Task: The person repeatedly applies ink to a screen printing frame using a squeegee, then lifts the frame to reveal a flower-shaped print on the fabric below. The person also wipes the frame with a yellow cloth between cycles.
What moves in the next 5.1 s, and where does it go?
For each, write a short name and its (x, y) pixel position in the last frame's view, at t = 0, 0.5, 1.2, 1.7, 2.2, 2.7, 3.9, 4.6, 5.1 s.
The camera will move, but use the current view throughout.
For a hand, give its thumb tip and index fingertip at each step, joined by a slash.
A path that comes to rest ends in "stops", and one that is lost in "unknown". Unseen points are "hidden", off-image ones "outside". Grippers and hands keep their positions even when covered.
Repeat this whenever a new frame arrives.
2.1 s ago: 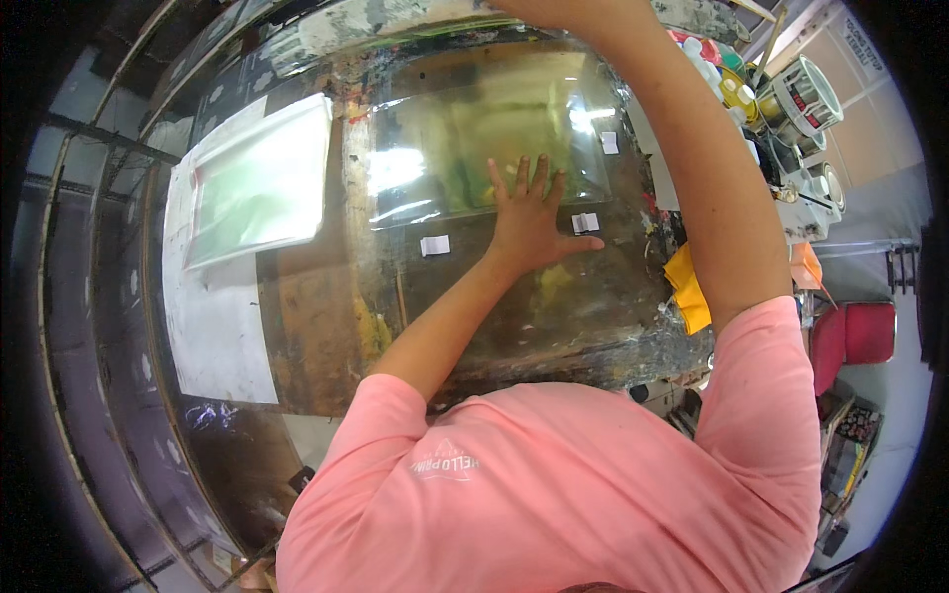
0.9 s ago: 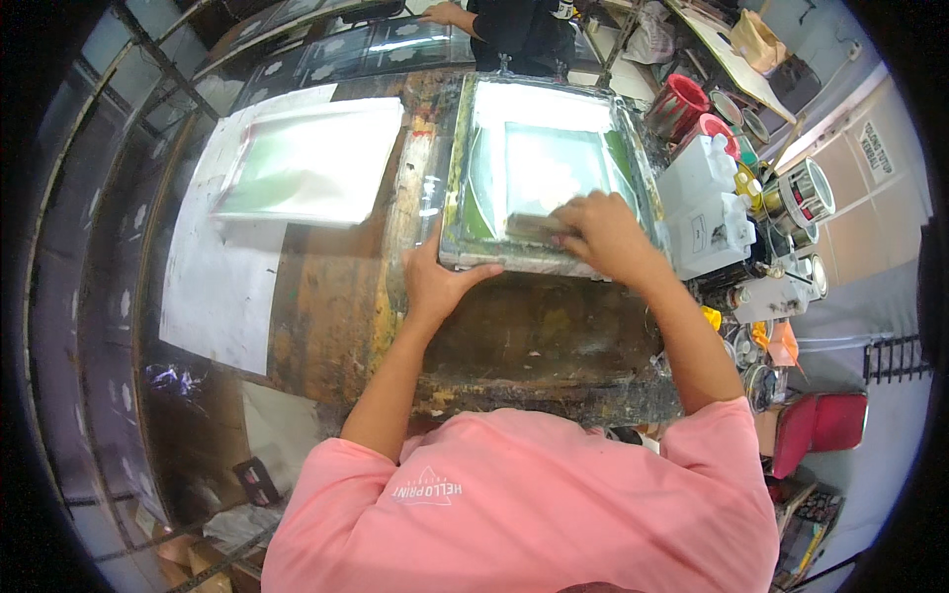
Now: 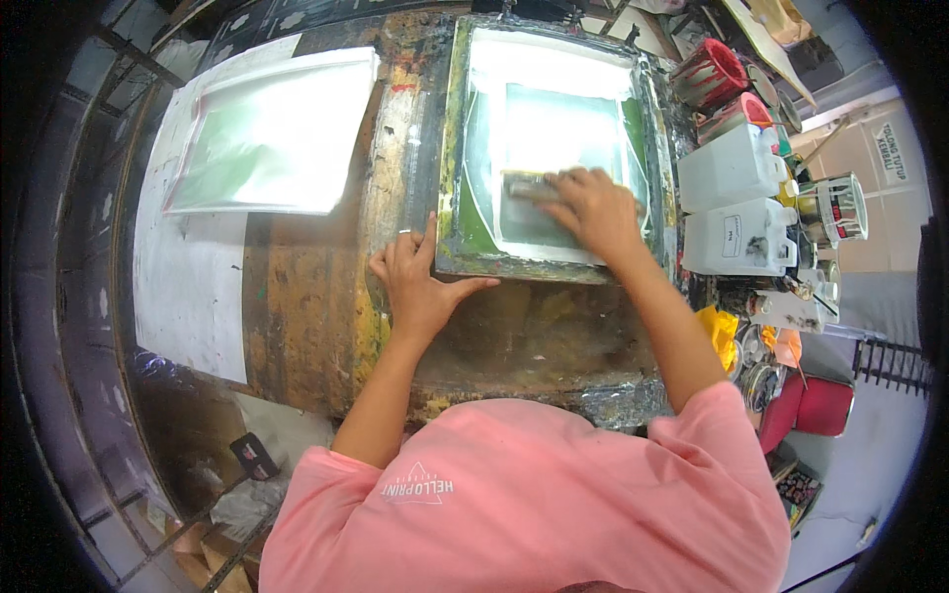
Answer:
screen printing frame: (555, 148) (556, 145) (563, 149) (637, 78) (631, 100) (568, 153) (562, 150) (616, 104) (571, 152)
wooden squeegee: (546, 188) (545, 72) (553, 227) (618, 18) (625, 53) (543, 242) (547, 189) (615, 74) (555, 229)
left hand: (494, 285)/(436, 217) (497, 283)/(434, 207) (488, 257)/(430, 198) (469, 202)/(417, 159) (453, 157)/(407, 112) (488, 273)/(433, 214) (485, 276)/(433, 210) (513, 108)/(448, 72) (499, 264)/(442, 203)
right hand: (546, 208)/(553, 178) (543, 77)/(555, 69) (557, 238)/(578, 217) (622, 29)/(655, 34) (617, 50)/(644, 22) (549, 269)/(557, 240) (542, 205)/(556, 186) (608, 81)/(641, 69) (561, 246)/(571, 224)

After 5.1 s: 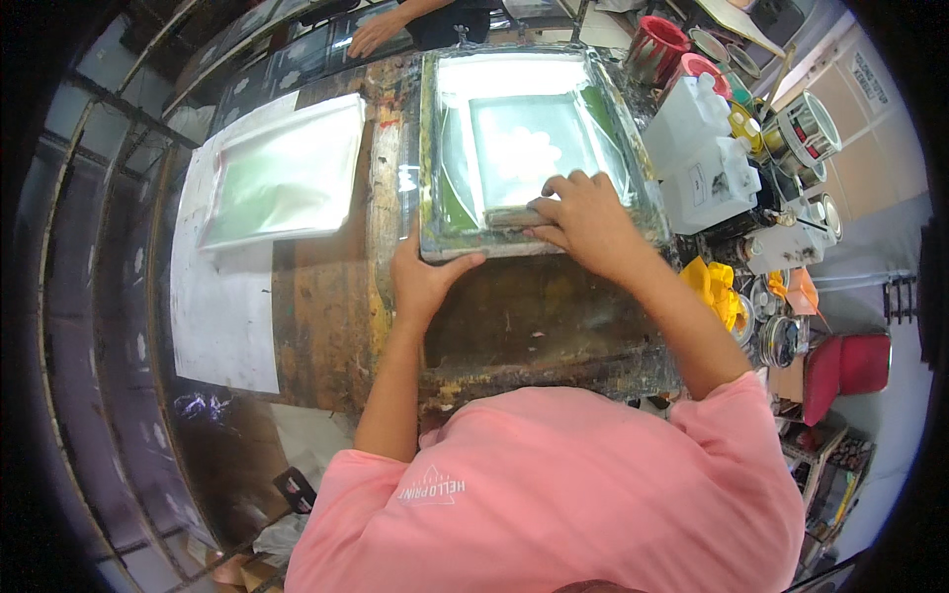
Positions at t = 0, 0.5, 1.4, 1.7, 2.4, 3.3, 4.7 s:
screen printing frame: (526, 148) (524, 158) (529, 152) (529, 124) (541, 48) (507, 36) (543, 39)
wooden squeegee: (526, 216) (515, 187) (529, 224) (524, 162) (497, 10) outside hidden
clear plastic sheet: (516, 179) (516, 179) (516, 179) (516, 179) (518, 174) (316, 166) hidden
left hand: (485, 257)/(431, 217) (485, 287)/(428, 232) (481, 272)/(428, 223) (463, 203)/(402, 170) (443, 207)/(436, 199) (245, 190)/(234, 194) (595, 266)/(564, 194)
right hand: (534, 230)/(541, 210) (519, 205)/(525, 181) (528, 234)/(550, 215) (529, 174)/(550, 152) (509, 3)/(547, 10) (512, 0)/outside outside

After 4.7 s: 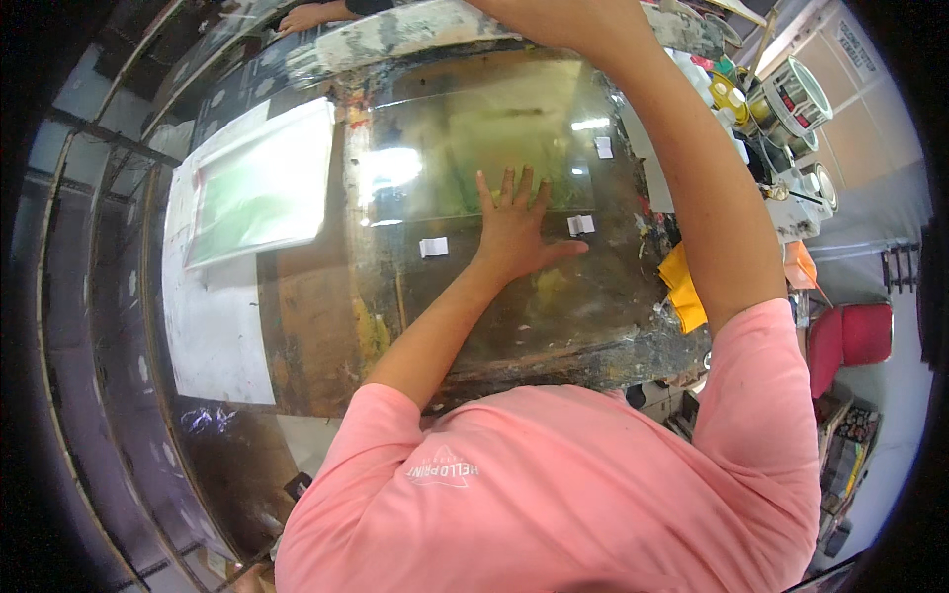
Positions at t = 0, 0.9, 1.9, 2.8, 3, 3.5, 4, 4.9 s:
screen printing frame: (497, 21) (492, 38) (499, 140) (496, 140) (498, 142) (499, 109) (489, 21) (480, 25)
wooden squeegee: hidden hidden (502, 225) (473, 89) (485, 138) (491, 148) outside outside
clear plastic sheet: (474, 154) (485, 168) hidden hidden hidden (489, 221) (491, 161) (319, 162)
left hand: (580, 251)/(543, 179) (596, 261)/(563, 185) (464, 265)/(403, 225) (465, 272)/(399, 221) (464, 271)/(397, 222) (429, 188)/(369, 158) (406, 230)/(383, 222) (243, 192)/(245, 191)
right hand: outside outside (507, 245)/(516, 220) (473, 97)/(480, 85) (484, 152)/(497, 135) (492, 158)/(516, 129) outside outside

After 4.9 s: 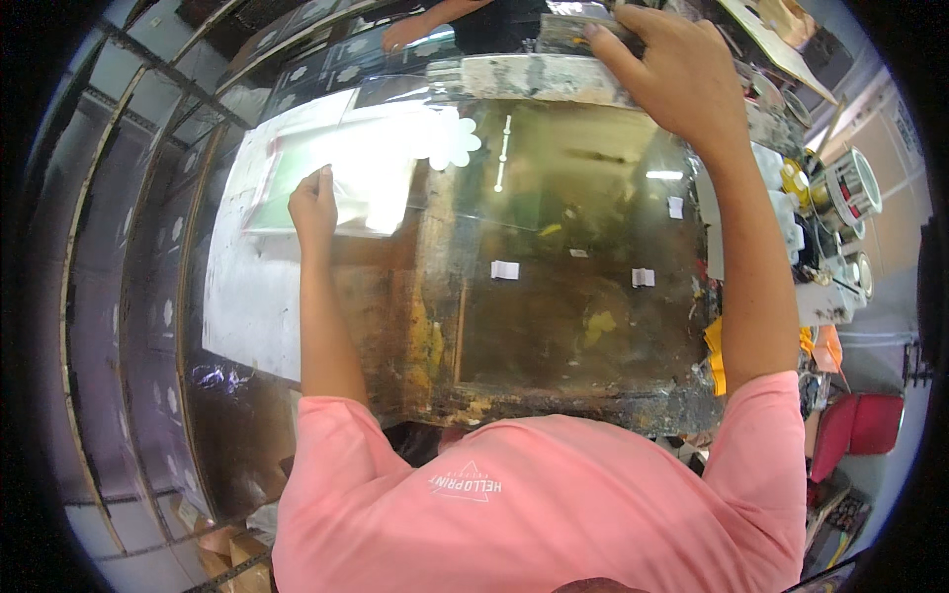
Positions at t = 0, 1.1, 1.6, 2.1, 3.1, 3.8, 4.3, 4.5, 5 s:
screen printing frame: (608, 74) (591, 89) (618, 88) (604, 86) (591, 168) (584, 183) (582, 179) (584, 178) (599, 152)
wooden squeegee: (590, 30) (591, 31) hidden hidden (588, 204) (571, 153) (570, 129) (577, 197) (593, 186)
clear plastic sheet: (418, 160) (367, 77) hidden hidden hidden hidden hidden hidden hidden
clear plastic sheet: hidden (332, 183) (529, 189) (567, 204) hidden hidden hidden hidden (575, 257)
left hand: (325, 169)/(325, 168) (346, 197)/(346, 197) (600, 264)/(572, 209) (644, 317)/(622, 236) (537, 249)/(492, 203) (531, 304)/(481, 244) (534, 297)/(477, 233) (532, 296)/(478, 233) (527, 215)/(472, 176)
right hand: (593, 37)/(639, 54) (591, 57)/(621, 48) (591, 40)/(633, 50) (594, 19)/(623, 29) (586, 218)/(604, 198) (569, 169)/(581, 153) (569, 140)/(579, 129) (574, 211)/(591, 197) (594, 198)/(617, 178)

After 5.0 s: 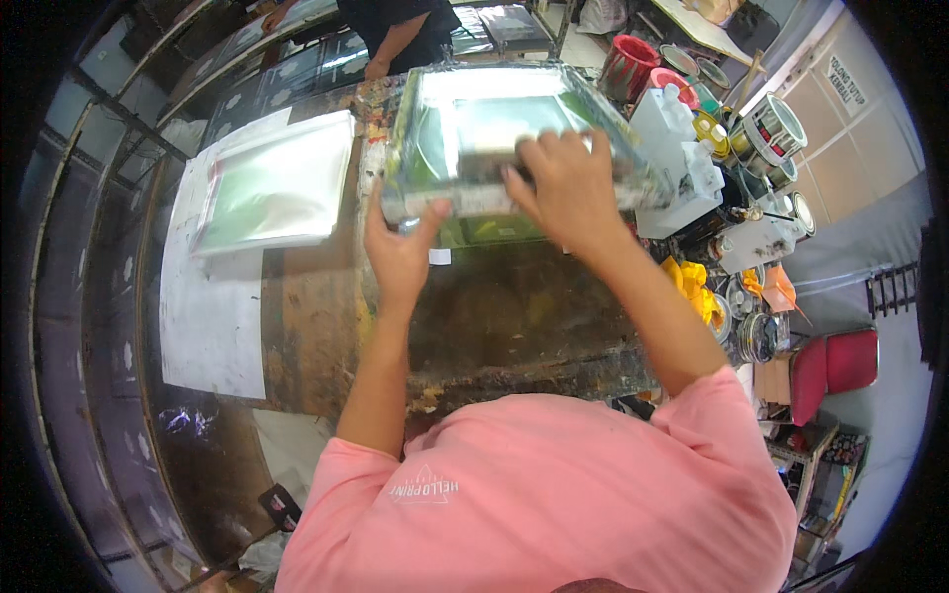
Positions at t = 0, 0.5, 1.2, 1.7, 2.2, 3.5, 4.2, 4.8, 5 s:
screen printing frame: (507, 133) (517, 64) (519, 60) (483, 59) (481, 59) (507, 63) (508, 61) (490, 65) (459, 121)
wooden squeegee: (504, 165) (478, 29) (482, 27) (488, 13) (487, 16) hidden hidden (494, 30) (505, 109)
clear plastic sheet: (497, 233) (492, 188) (433, 159) (320, 185) (277, 94) hidden hidden hidden hidden
clear plastic sheet: hidden hidden hidden hidden (272, 191) (489, 189) (489, 186) (483, 192) (473, 210)
left hand: (446, 201)/(394, 175) (410, 247)/(385, 236) (318, 172)/(321, 179) (247, 196)/(245, 202) (314, 222)/(300, 205) (596, 285)/(565, 212) (591, 286)/(572, 215) (562, 228)/(517, 173) (448, 157)/(385, 120)
right hand: (507, 175)/(526, 154) (491, 19)/(527, 38) (489, 25)/(527, 38) (492, 23)/(527, 23) (497, 21)/(535, 29) outside/(529, 13) (489, 14)/(527, 30) (494, 36)/(528, 19) (500, 111)/(526, 51)

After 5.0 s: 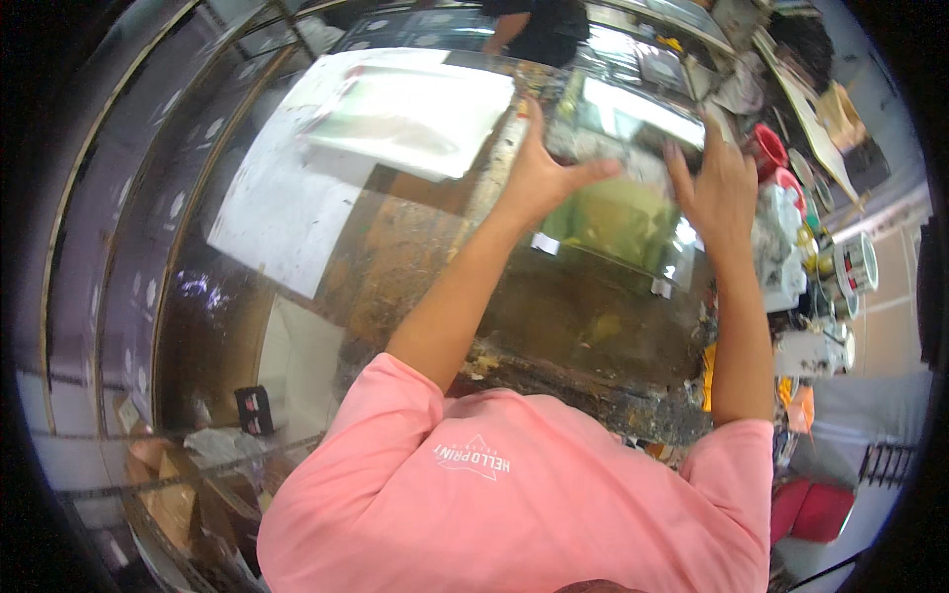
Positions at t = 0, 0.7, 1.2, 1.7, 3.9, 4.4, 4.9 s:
screen printing frame: (630, 136) (624, 186) (628, 190) (627, 179) (675, 92) (667, 67) (657, 45)
wooden squeegee: (670, 145) (615, 231) (633, 125) (619, 230) hidden hidden hidden
clear plastic sheet: hidden hidden hidden hidden (378, 146) (336, 360) (341, 379)
left hand: (617, 160)/(560, 103) (562, 285)/(526, 220) (568, 280)/(529, 209) (571, 271)/(526, 206) (376, 175)/(339, 169) (356, 406)/(352, 406) (384, 380)/(380, 377)
right hand: (667, 146)/(704, 108) (616, 251)/(623, 231) (636, 132)/(644, 127) (621, 240)/(642, 235) (741, 96)/(726, 65) unknown

